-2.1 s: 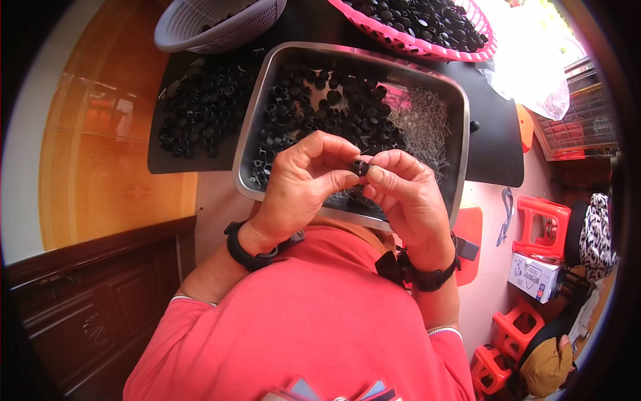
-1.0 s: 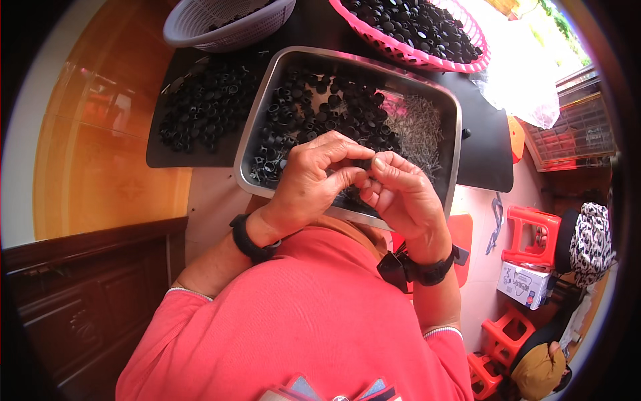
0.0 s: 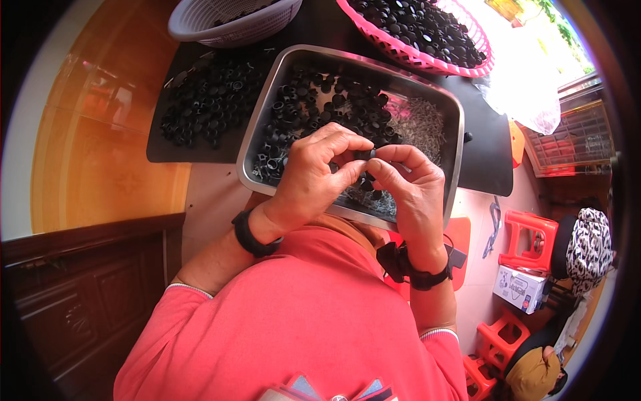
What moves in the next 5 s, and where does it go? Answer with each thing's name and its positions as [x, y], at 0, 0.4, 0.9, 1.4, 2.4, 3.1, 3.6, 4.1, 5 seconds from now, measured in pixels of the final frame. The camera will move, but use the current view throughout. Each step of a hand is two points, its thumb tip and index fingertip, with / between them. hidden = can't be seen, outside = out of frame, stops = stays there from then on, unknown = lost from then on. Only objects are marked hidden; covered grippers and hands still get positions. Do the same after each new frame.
black plastic round housing: [362, 154] [368, 158] [372, 161] [380, 155] [378, 162] [380, 168] [377, 172] [380, 173] [386, 169]
small black plastic button insert: hidden [379, 157] [391, 163] [404, 165] [389, 166] hidden hidden hidden hidden
left hand: [361, 167]/[369, 149] [364, 170]/[375, 148] [376, 167]/[379, 155] [371, 157]/[386, 138] [367, 158]/[380, 149] [371, 173]/[388, 156] [372, 176]/[389, 161] [372, 177]/[386, 163] [387, 186]/[393, 152]
right hand: [375, 162]/[376, 156] [383, 166]/[386, 156] [394, 175]/[401, 157] [416, 173]/[410, 155] [389, 179]/[400, 168] [387, 185]/[393, 174] [389, 181]/[391, 169] [394, 177]/[394, 170] [393, 178]/[406, 165]

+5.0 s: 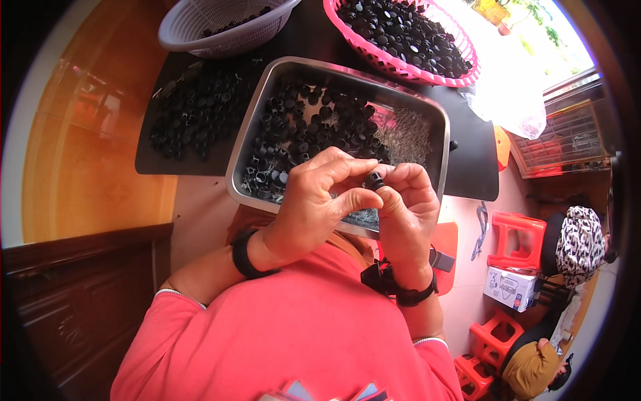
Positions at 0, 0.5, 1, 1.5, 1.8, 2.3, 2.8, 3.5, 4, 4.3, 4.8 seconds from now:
left hand: [375, 197]/[380, 164] [373, 201]/[379, 165] [369, 199]/[382, 170] [365, 195]/[378, 179] [368, 191]/[378, 182] [367, 194]/[373, 181] [356, 189]/[366, 184] [364, 179]/[377, 163] [369, 189]/[374, 174] [361, 193]/[374, 180] [364, 193]/[374, 174]
right hand: [380, 189]/[393, 176] [377, 193]/[396, 180] [389, 194]/[390, 175] [375, 201]/[381, 181] [376, 202]/[380, 182] [376, 201]/[381, 187] [370, 201]/[378, 189] [378, 187]/[383, 171] [380, 192]/[385, 181] [378, 198]/[381, 184] [377, 199]/[381, 187]

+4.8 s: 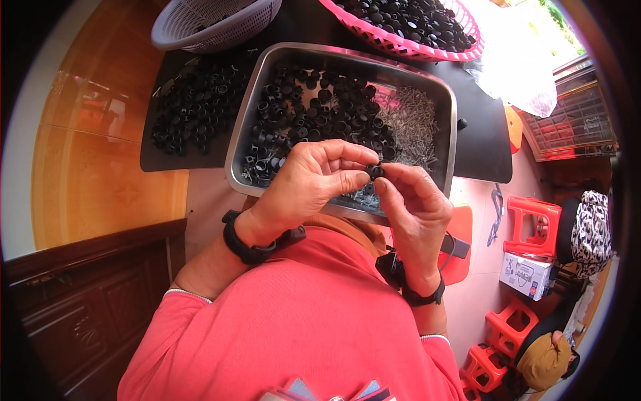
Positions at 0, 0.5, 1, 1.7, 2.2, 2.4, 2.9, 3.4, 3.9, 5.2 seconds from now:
left hand: [365, 177]/[375, 156] [363, 167]/[372, 154] [362, 169]/[372, 155] [366, 175]/[375, 161] [370, 176]/[381, 159] [369, 173]/[381, 159] [373, 173]/[380, 159] [374, 172]/[379, 157] [373, 174]/[379, 159] [372, 190]/[382, 166]
right hand: [381, 183]/[384, 170] [388, 183]/[395, 167] [383, 181]/[389, 166] [383, 186]/[387, 169] [390, 179]/[388, 165] [391, 177]/[388, 164] [396, 174]/[391, 167] [399, 171]/[392, 168] [397, 173]/[393, 168] [381, 184]/[382, 164]

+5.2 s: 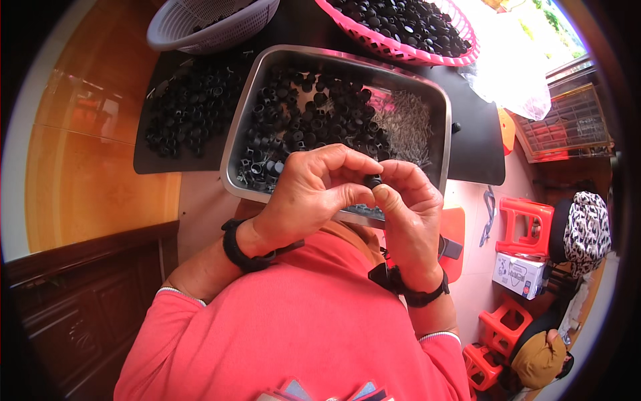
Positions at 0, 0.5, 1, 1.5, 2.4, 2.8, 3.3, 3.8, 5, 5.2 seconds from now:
black plastic round housing: [373, 181] [365, 191] [365, 225] [355, 229] [344, 221] [348, 215] [365, 199] [381, 189] hidden hidden
black plastic round housing: hidden hidden hidden hidden hidden hidden hidden hidden [372, 136] [366, 150]
left hand: [367, 193]/[377, 170] [359, 200]/[368, 179] [358, 239]/[366, 221] [358, 244]/[369, 226] [351, 235]/[348, 222] [352, 221]/[350, 209] [364, 208]/[364, 192] [372, 215]/[392, 177] [352, 206]/[361, 186] [354, 177]/[354, 148]
right hand: [376, 187]/[378, 168] [371, 205]/[369, 175] [367, 234]/[374, 216] [362, 236]/[370, 231] [355, 234]/[358, 219] [367, 219]/[359, 198] [385, 203]/[374, 185] [385, 192]/[383, 166] [381, 145]/[369, 123] [372, 166]/[370, 142]

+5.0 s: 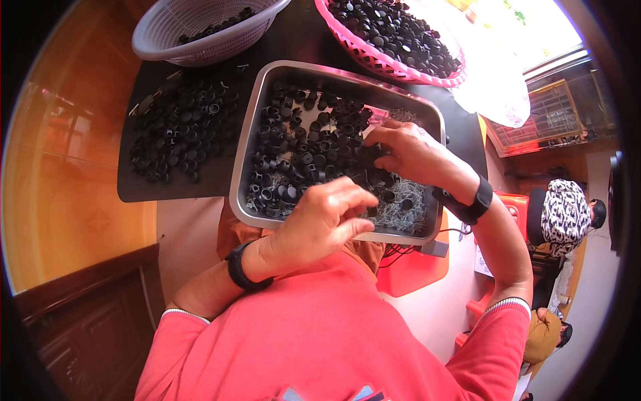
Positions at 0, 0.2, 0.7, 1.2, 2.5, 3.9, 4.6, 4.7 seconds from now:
black plastic round housing: [373, 153] [373, 170] [370, 183] [364, 202] [360, 181] hidden hidden hidden
small black plastic button insert: hidden hidden hidden hidden [405, 188] [370, 185] stops
left hand: [366, 225]/[374, 205] [368, 198]/[364, 169] [370, 194]/[366, 170] [357, 213]/[370, 194] [356, 190]/[362, 179] [356, 182]/[361, 179] stops
right hand: [382, 162]/[370, 141] [380, 185]/[377, 162] [380, 206]/[379, 172] [371, 208]/[374, 199] [415, 189]/[408, 176] [372, 194]/[374, 182] [369, 190]/[367, 185] [368, 190]/[366, 185]

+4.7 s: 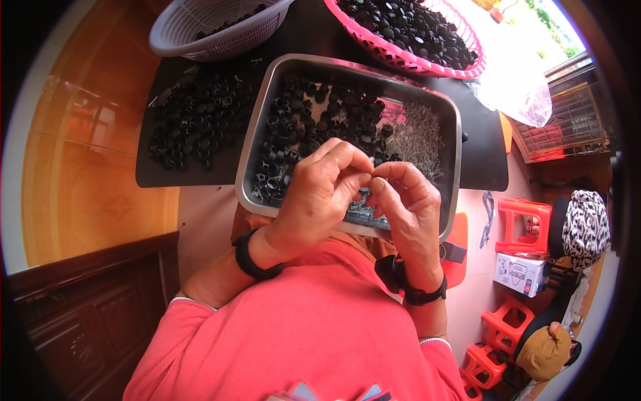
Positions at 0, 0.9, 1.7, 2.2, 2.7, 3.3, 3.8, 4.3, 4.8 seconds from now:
black plastic round housing: hidden hidden hidden hidden [341, 189] [359, 187] [357, 188] [359, 189] [366, 191]
small black plastic button insert: [374, 174] [388, 188] [382, 198] [403, 192] [404, 192] [383, 191] [374, 188] [372, 187] [371, 195]
left hand: [362, 172]/[364, 170] [372, 186]/[380, 157] [368, 194]/[387, 155] [375, 189]/[383, 147] [337, 196]/[339, 178] [351, 188]/[361, 178] [348, 183]/[361, 181] [349, 180]/[361, 181] [360, 187]/[366, 183]
right hand: [374, 183]/[373, 178] [386, 200]/[397, 180] [380, 207]/[390, 193] [404, 203]/[410, 184] [405, 201]/[411, 184] [382, 204]/[389, 191] [377, 198]/[382, 188] [376, 196]/[381, 186] [373, 204]/[378, 190]

